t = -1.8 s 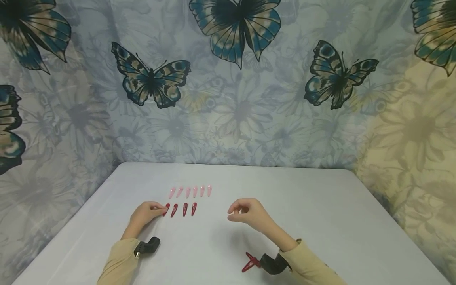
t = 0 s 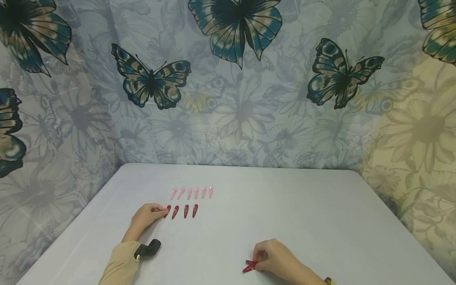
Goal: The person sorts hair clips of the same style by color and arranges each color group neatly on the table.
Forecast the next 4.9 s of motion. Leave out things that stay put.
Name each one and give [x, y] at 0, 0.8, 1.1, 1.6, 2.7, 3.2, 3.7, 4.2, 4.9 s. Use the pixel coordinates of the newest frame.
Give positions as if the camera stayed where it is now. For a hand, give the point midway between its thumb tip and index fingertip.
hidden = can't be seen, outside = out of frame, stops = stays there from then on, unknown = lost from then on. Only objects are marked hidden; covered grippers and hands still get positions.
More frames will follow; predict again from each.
red snap hair clip: [249, 268] [249, 260] [251, 257] [252, 259] [241, 239] [225, 221] [210, 211] [204, 210] [203, 209]
right hand: [261, 267] [261, 259] [257, 252] [258, 254] [246, 233] [231, 216] [216, 207] [211, 207] [210, 207]

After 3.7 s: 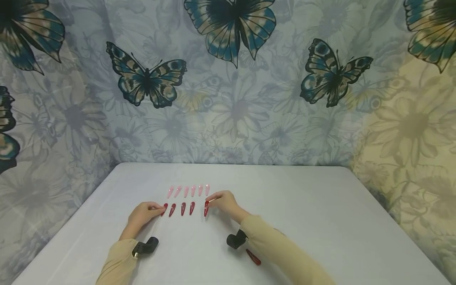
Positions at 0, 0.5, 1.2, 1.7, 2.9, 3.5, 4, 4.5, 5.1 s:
right hand: [213, 204] [208, 204] [207, 204] [207, 203] [249, 229] [260, 261] [259, 260] [259, 261] [258, 252]

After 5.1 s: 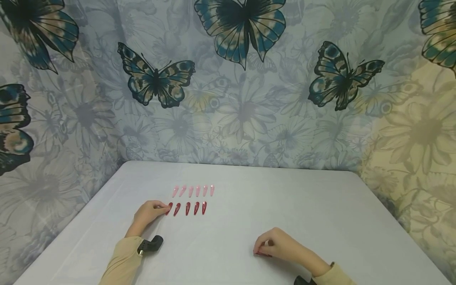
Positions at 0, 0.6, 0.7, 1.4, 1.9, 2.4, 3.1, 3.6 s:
red snap hair clip: [262, 254] [251, 232] [249, 226] [223, 207] [214, 205] stops
right hand: [262, 255] [255, 230] [253, 225] [228, 205] [220, 202] stops

